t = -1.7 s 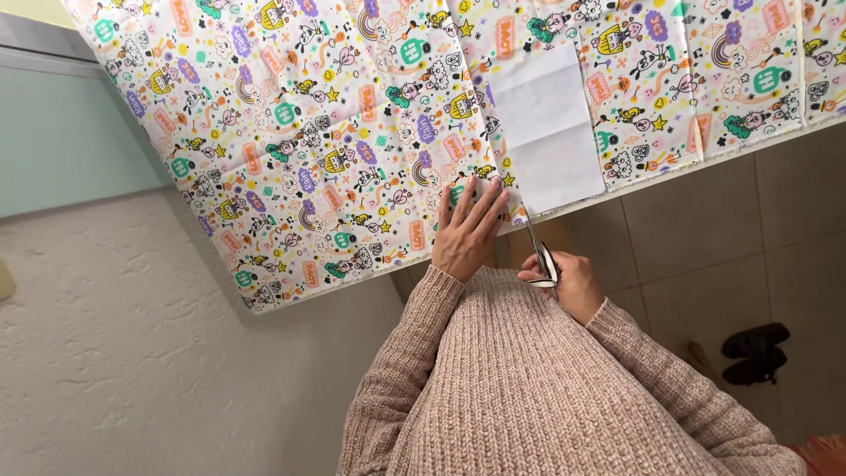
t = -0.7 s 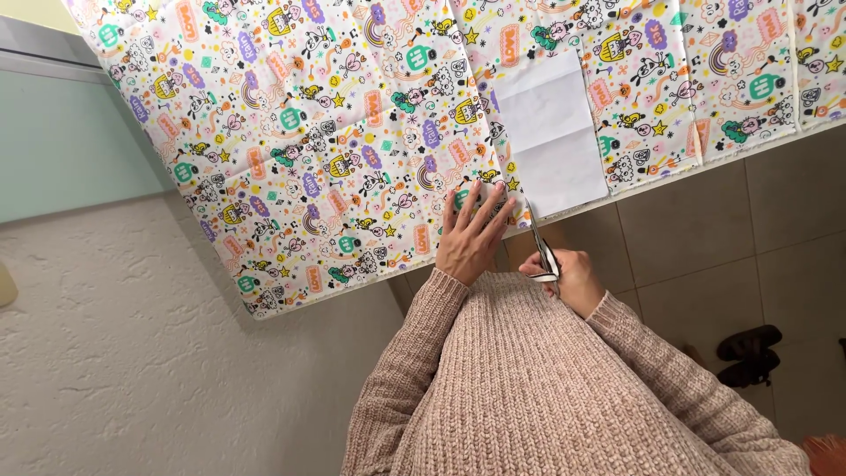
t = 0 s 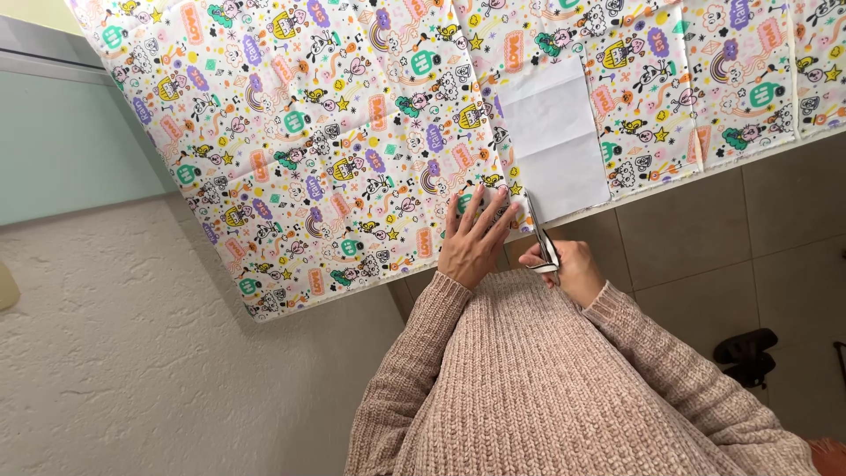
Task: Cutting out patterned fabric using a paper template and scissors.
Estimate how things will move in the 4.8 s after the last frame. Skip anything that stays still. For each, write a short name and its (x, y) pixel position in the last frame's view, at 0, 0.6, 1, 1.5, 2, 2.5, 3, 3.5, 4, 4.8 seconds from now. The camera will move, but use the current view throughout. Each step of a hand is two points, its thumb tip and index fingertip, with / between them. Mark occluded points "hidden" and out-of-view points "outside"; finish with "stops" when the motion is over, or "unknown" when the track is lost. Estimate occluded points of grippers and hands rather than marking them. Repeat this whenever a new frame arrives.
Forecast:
metal scissors: (541, 235) (540, 227) (538, 219) (536, 209) (533, 195) (531, 185) (529, 172) (528, 161) (525, 152) (521, 132)
right hand: (526, 256)/(527, 260) (524, 250)/(529, 256) (522, 242)/(526, 250) (525, 232)/(521, 239) (523, 217)/(524, 228) (524, 203)/(526, 222) (515, 197)/(524, 211) (526, 189)/(518, 193) (523, 181)/(507, 175) (518, 157)/(500, 154)

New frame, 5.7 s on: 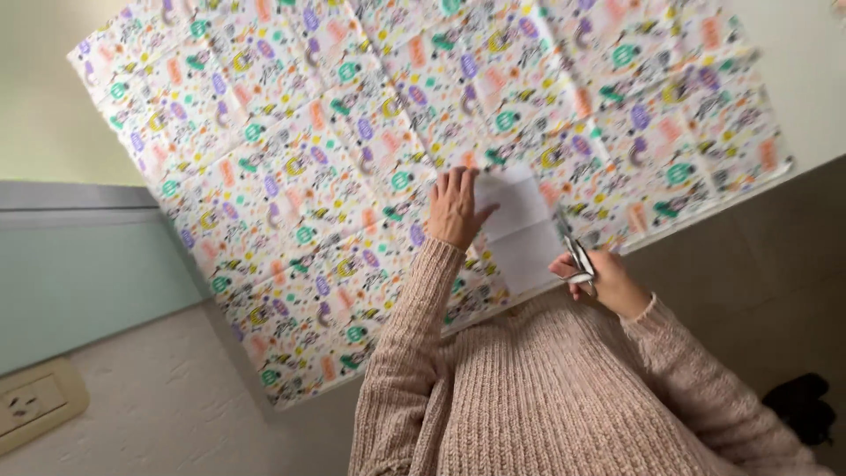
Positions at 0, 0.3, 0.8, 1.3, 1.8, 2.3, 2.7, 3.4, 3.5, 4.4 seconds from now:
metal scissors: (572, 247) (607, 229) (491, 251) (489, 244) (487, 244) (486, 242) (487, 243) (485, 226) (486, 230) (491, 223)
white paper template: (517, 229) (518, 236) (434, 260) (445, 257) (446, 256) stops
left hand: (500, 203)/(478, 172) (500, 210)/(482, 189) (409, 228)/(405, 224) (418, 229)/(415, 226) (419, 229)/(411, 216) (434, 277)/(424, 250) (445, 284)/(433, 253) stops
right hand: (558, 268)/(557, 272) (597, 234)/(590, 229) (473, 272)/(484, 253) (477, 265)/(492, 254) (478, 267)/(493, 255) (477, 265)/(492, 254) (478, 267)/(494, 255) (474, 244)/(484, 234) stops

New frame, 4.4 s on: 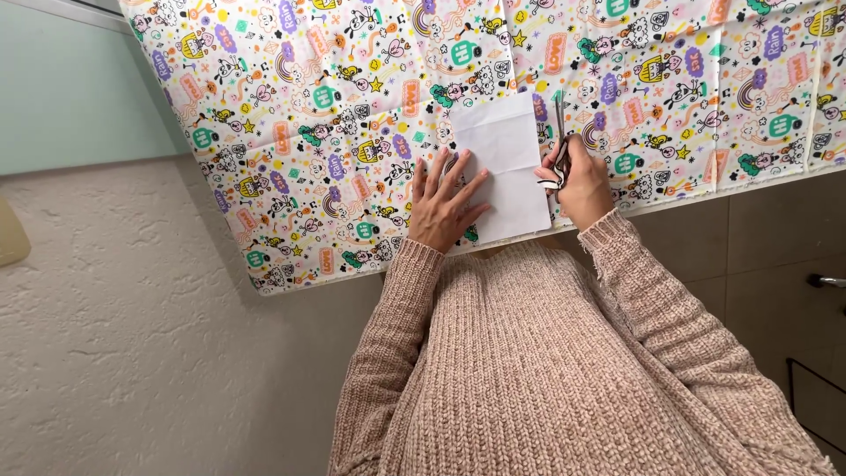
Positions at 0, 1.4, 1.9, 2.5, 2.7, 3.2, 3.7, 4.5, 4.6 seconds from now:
metal scissors: (563, 143) (574, 140) (561, 134) (544, 178) (531, 265) (503, 301) (493, 289) (491, 281) (491, 281)
left hand: (490, 206)/(486, 170) (489, 204)/(487, 169) (490, 204)/(488, 170) (485, 206)/(482, 171) (446, 213)/(451, 195) (442, 265)/(449, 247) (447, 272)/(461, 256) (468, 280)/(474, 260) (469, 281)/(474, 262)
right hand: (534, 167)/(555, 159) (543, 155)/(558, 151) (538, 155)/(557, 147) (521, 200)/(535, 178) (526, 279)/(529, 272) (488, 323)/(501, 309) (475, 307)/(482, 306) (474, 301)/(482, 303) (472, 300)/(483, 301)

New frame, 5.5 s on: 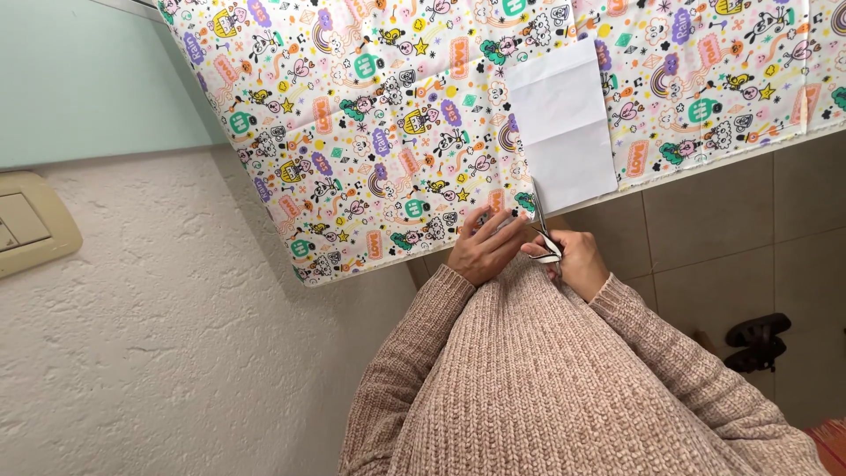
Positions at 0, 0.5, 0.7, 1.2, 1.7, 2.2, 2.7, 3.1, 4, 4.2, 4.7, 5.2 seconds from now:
metal scissors: (545, 230) (543, 222) (542, 219) (539, 203) (541, 193) (538, 176) (533, 160) (531, 151) (528, 129) (527, 123) (562, 164) (675, 163)
left hand: (517, 243)/(523, 233) (517, 244)/(524, 234) (516, 244)/(526, 233) (516, 242)/(521, 232) (516, 245)/(522, 237) (518, 244)/(523, 237) (518, 244)/(523, 236) (518, 242)/(523, 235) (516, 243)/(525, 234) (517, 243)/(525, 234) (498, 150)/(491, 140) (531, 106)/(522, 63)
right hand: (526, 249)/(534, 254) (529, 236)/(532, 243) (523, 236)/(532, 242) (523, 220)/(534, 236) (525, 210)/(527, 219) (528, 190)/(519, 195) (522, 177)/(514, 182) (511, 169)/(519, 182) (512, 149)/(513, 155) (514, 146)/(505, 145) (563, 180)/(547, 187) (675, 181)/(647, 186)

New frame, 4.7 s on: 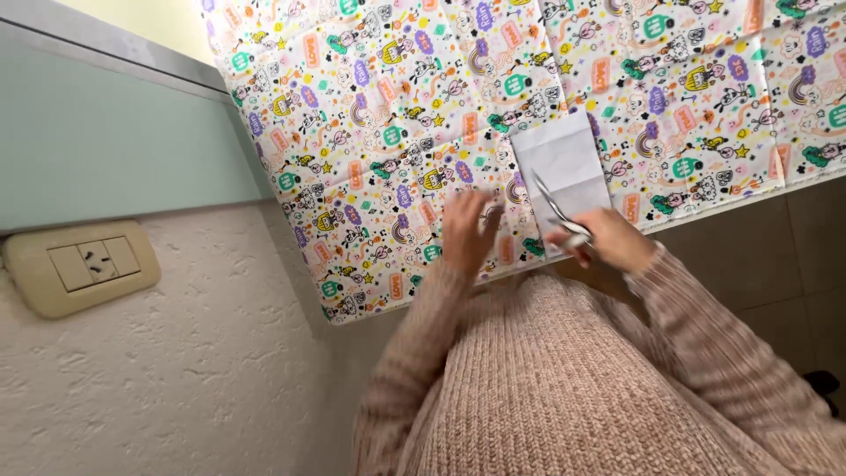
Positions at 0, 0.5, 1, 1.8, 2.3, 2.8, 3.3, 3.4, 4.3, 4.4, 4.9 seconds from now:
metal scissors: (560, 217) (665, 212) (597, 188) (535, 196) (533, 195) (540, 197) (530, 194) (531, 195) (539, 202) (544, 218) (502, 327)
white paper template: (564, 182) (557, 190) (519, 193) (489, 206) (488, 201) (490, 204) (488, 204) (490, 204) stops
left hand: (501, 207)/(494, 199) (529, 168)/(518, 133) (493, 155)/(490, 146) (454, 202)/(444, 189) (454, 201)/(440, 183) (456, 202)/(442, 184) (456, 203)/(442, 185) (456, 202)/(442, 187) (424, 249)/(420, 242) (427, 255)/(423, 246) (437, 279)/(432, 260)
right hand: (562, 231)/(548, 238) (667, 228)/(643, 234) (569, 204)/(583, 186) (522, 219)/(539, 208) (523, 219)/(537, 208) (536, 221)/(544, 210) (521, 218)/(530, 210) (521, 219)/(529, 209) (528, 223)/(533, 214) (527, 239)/(529, 228) (493, 350)/(500, 347)

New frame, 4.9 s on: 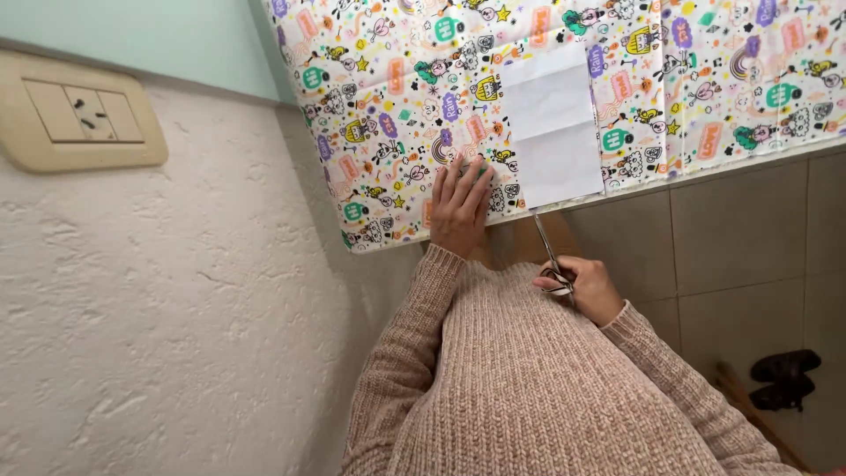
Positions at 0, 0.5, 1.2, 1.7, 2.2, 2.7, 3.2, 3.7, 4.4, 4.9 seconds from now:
metal scissors: (551, 258) (537, 269) (529, 251) (531, 251) (530, 245) (529, 237) (526, 228) (524, 221) (524, 207) (521, 195)
right hand: (538, 281)/(543, 280) (525, 285)/(525, 290) (515, 265)/(516, 267) (516, 266)/(517, 271) (514, 258)/(517, 265) (509, 251)/(513, 262) (507, 244)/(511, 255) (503, 239)/(512, 250) (501, 225)/(511, 243) (500, 214)/(507, 228)

